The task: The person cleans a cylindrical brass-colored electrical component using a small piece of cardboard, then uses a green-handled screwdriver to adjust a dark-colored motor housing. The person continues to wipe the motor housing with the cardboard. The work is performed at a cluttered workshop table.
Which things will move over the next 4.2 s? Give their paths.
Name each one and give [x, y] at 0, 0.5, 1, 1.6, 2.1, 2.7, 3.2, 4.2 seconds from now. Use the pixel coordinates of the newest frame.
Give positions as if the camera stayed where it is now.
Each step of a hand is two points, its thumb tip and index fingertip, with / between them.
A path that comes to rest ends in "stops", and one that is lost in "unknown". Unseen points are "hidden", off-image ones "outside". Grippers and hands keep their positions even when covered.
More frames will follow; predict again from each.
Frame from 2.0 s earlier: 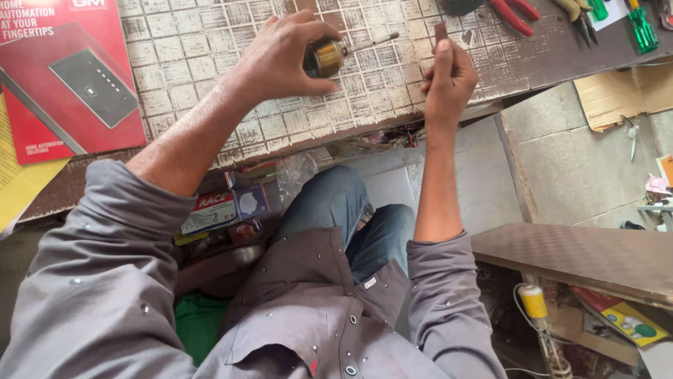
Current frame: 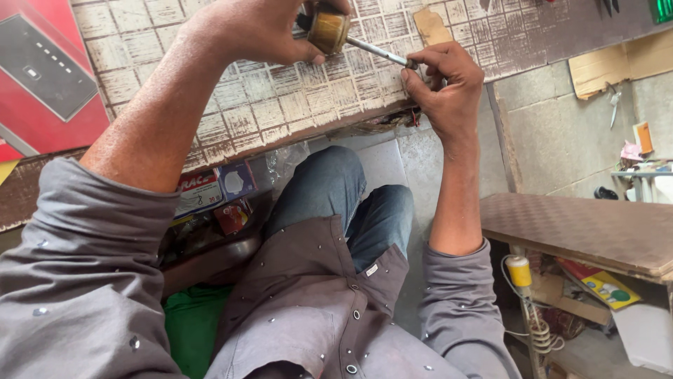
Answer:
brass-colored motor rotor with steel shaft: [328, 29] [327, 31] [325, 33] [319, 41] [319, 37] [323, 45] [322, 53] [332, 70]
small tan cardboard-like sandpaper piece: [431, 28] [431, 28] [431, 28] [431, 28] [431, 28] [431, 28] [432, 39] [353, 108]
small dark washer: [411, 64] [413, 63] [396, 55] [374, 45] hidden hidden [370, 48] [370, 48]
right hand: [403, 75]/[408, 58] [413, 73]/[416, 59] [418, 54]/[419, 41] [372, 53]/[372, 26] [328, 70]/[340, 24] [337, 81]/[351, 37] [429, 13]/[449, 13] [352, 84]/[351, 62]

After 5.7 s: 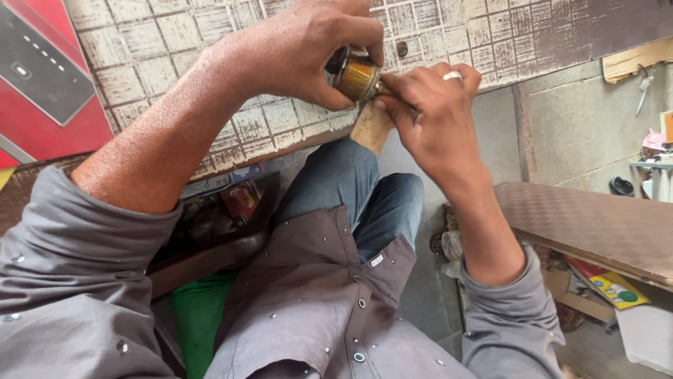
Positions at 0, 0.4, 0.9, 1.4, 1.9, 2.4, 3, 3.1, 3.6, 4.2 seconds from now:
brass-colored motor rotor with steel shaft: [357, 79] [360, 77] [360, 78] [364, 85] [360, 95] [357, 93] [355, 99] [357, 97] [357, 98] [362, 101]
small tan cardboard-like sandpaper piece: [371, 126] [372, 129] [368, 127] [382, 131] [376, 138] [380, 136] [370, 139] [376, 139] [370, 139] [378, 140]
left hand: [346, 100]/[365, 58] [348, 98]/[370, 58] [346, 98]/[369, 58] [353, 102]/[375, 67] [351, 111]/[375, 75] [349, 114]/[371, 77] [346, 116]/[367, 84] [350, 117]/[370, 82] [348, 116]/[372, 80] [352, 118]/[376, 83]
right hand: [378, 100]/[384, 83] [384, 100]/[386, 87] [383, 95]/[386, 85] [390, 106]/[395, 93] [384, 107]/[410, 92] [379, 111]/[398, 108] [382, 119]/[395, 102] [383, 119]/[391, 103] [380, 120]/[386, 107] [385, 121]/[392, 109]

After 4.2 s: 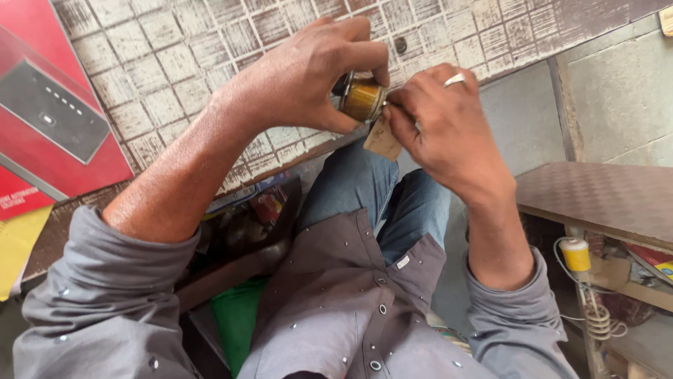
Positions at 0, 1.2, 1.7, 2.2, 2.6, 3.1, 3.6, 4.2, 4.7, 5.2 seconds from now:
brass-colored motor rotor with steel shaft: [363, 100] [364, 96] [365, 98] [372, 98] [368, 97] [365, 98] [350, 95] [345, 86] [343, 95] [337, 103]
small tan cardboard-like sandpaper piece: [384, 138] [386, 138] [383, 138] [394, 142] [384, 137] [439, 143] [499, 36] [487, 8] stops
small dark washer: [401, 45] [401, 45] [401, 45] [401, 45] [401, 45] [401, 45] [401, 45] [401, 45] [423, 42] [440, 46]
left hand: [355, 118]/[374, 80] [359, 119]/[376, 76] [360, 120]/[381, 77] [361, 121]/[384, 76] [360, 121]/[383, 79] [357, 125]/[379, 77] [348, 117]/[364, 71] [340, 111]/[350, 61] [345, 124]/[348, 78] [344, 129]/[351, 77]
right hand: [389, 117]/[396, 104] [394, 117]/[398, 109] [390, 118]/[401, 111] [399, 110]/[413, 116] [393, 119]/[399, 106] [449, 143]/[457, 126] [539, 22]/[532, 21] [403, 67]/[404, 29] [425, 52]/[428, 45] [442, 59]/[437, 48]

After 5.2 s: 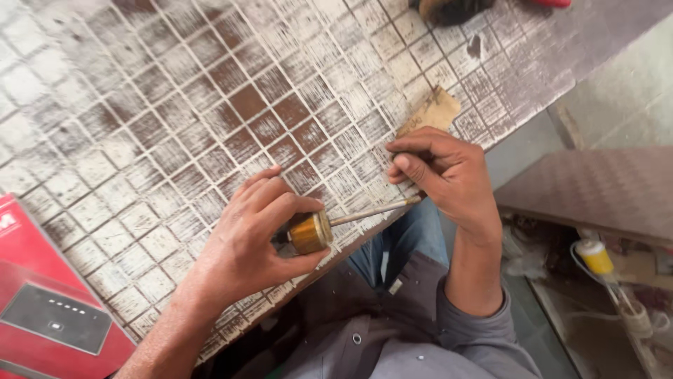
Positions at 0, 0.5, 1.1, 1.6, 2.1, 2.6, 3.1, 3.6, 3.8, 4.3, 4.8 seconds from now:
brass-colored motor rotor with steel shaft: [309, 233] [306, 223] [305, 208] [299, 193] [303, 197] [306, 196] [309, 196] [319, 202] [321, 198] [323, 202] [325, 183]
small dark washer: [394, 155] hidden hidden hidden hidden hidden hidden hidden [352, 218] hidden hidden
left hand: [321, 252]/[316, 208] [315, 248]/[314, 203] [317, 228]/[308, 188] [314, 214]/[300, 171] [316, 218]/[305, 175] [318, 218]/[306, 175] [320, 219]/[311, 175] [326, 225]/[321, 182] [326, 221]/[320, 180] [327, 226]/[321, 184] [301, 187]/[253, 146]
right hand: [401, 158]/[393, 147] [393, 146]/[389, 126] [415, 163]/[412, 151] [411, 164]/[409, 155] [407, 166]/[410, 160] [409, 174]/[414, 162] [408, 181]/[414, 169] [372, 197]/[372, 179] [361, 203]/[363, 183] [350, 207]/[347, 194] [363, 268]/[357, 237]

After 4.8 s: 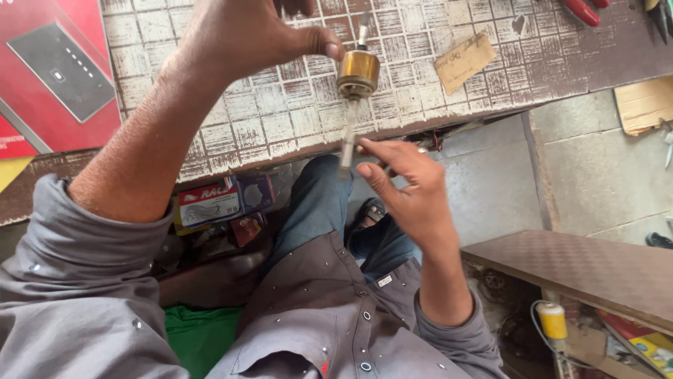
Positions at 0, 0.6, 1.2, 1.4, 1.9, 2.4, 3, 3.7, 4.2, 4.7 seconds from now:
brass-colored motor rotor with steel shaft: [359, 74] [359, 88] [355, 92] [357, 92] [357, 93] [356, 92] [353, 92] [351, 91] [355, 90] [361, 94]
small tan cardboard-like sandpaper piece: [465, 62] [465, 62] [465, 62] [465, 62] [465, 62] [465, 62] [465, 62] [457, 67] [458, 108] [417, 83]
left hand: [340, 60]/[313, 14] [353, 128]/[372, 62] [346, 123]/[378, 71] [346, 121]/[377, 72] [352, 122]/[372, 76] [350, 122]/[377, 72] [347, 127]/[374, 71] [344, 121]/[371, 70] [353, 120]/[372, 67] [354, 126]/[374, 71]
right hand: [361, 167]/[366, 139] [449, 123]/[450, 113] [375, 125]/[393, 102] [373, 117]/[386, 102] [374, 116]/[386, 104] [377, 117]/[390, 105] [430, 107]/[439, 84] [469, 56]/[498, 60] [452, 101]/[479, 72] [379, 112]/[390, 90]

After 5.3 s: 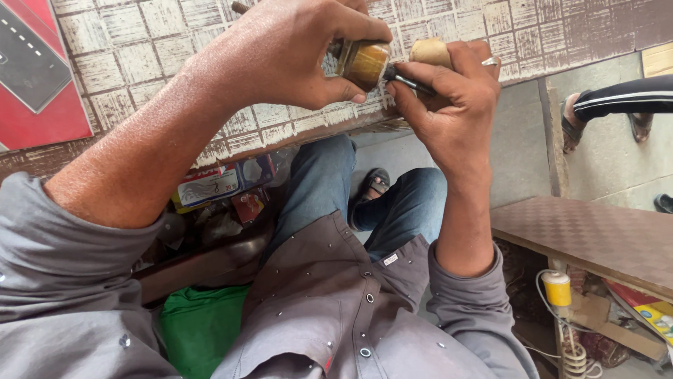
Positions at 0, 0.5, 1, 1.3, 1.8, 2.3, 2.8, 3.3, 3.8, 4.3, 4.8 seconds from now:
brass-colored motor rotor with steel shaft: [364, 64] [356, 70] [348, 64] [353, 67] [357, 65] [368, 63] [376, 60] [380, 61] [379, 63] [374, 65] [354, 71]
small tan cardboard-like sandpaper piece: [430, 54] [474, 107] [475, 93] [468, 96] [495, 59] [468, 82] [422, 89] [408, 101] [393, 110] [386, 119] [376, 132]
left hand: [356, 101]/[378, 37] [350, 98]/[381, 50] [329, 93]/[368, 45] [336, 100]/[369, 48] [344, 99]/[383, 33] [364, 102]/[388, 33] [374, 102]/[387, 32] [377, 98]/[383, 45] [372, 102]/[384, 55] [371, 106]/[394, 43] [347, 112]/[382, 46]
right hand: [389, 87]/[401, 64] [467, 90]/[479, 68] [457, 81]/[499, 56] [457, 80]/[481, 61] [483, 43]/[541, 13] [456, 62]/[485, 44] [407, 76]/[424, 46] [404, 90]/[418, 66] [404, 84]/[410, 72] [401, 86]/[407, 78] [373, 104]/[384, 95]

